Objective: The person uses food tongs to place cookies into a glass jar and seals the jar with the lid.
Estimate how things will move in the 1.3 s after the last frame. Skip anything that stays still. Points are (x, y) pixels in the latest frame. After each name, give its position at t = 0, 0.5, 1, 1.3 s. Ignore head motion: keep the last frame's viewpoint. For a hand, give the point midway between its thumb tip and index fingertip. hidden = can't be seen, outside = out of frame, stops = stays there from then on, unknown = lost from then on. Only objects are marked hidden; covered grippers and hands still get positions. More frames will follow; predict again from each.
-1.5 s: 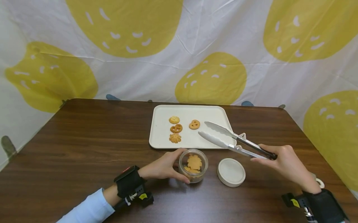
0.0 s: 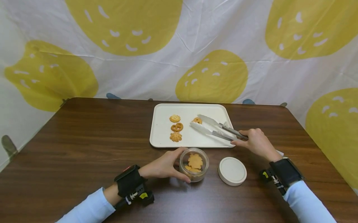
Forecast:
metal tongs with white tips: (223, 131) (225, 132) (228, 134) (231, 137)
right hand: (227, 136) (228, 137) (232, 139) (235, 142)

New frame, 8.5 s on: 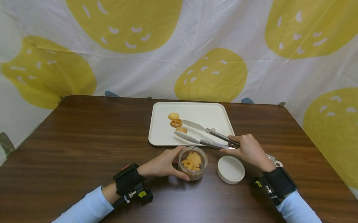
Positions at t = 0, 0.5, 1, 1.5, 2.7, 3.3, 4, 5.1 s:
metal tongs with white tips: (215, 140) (214, 141) (214, 141) (217, 141) (235, 160) (235, 165) (234, 165) (231, 153)
flower-shaped swirl cookie: (181, 131) (181, 131) (180, 131) (182, 131) (190, 151) (190, 158) (189, 159) (191, 163)
right hand: (218, 144) (216, 143) (217, 143) (221, 144) (245, 160) (247, 165) (245, 166) (240, 155)

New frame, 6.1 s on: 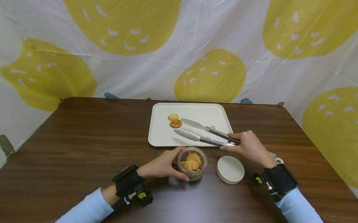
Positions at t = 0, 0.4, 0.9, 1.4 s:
metal tongs with white tips: (213, 137) (208, 133) (208, 130) (205, 128)
right hand: (218, 139) (214, 136) (213, 133) (210, 133)

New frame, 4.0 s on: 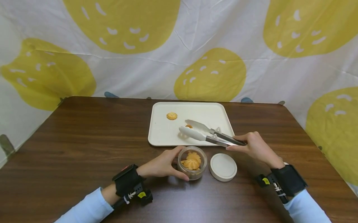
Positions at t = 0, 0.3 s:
right hand: (222, 141) (229, 144)

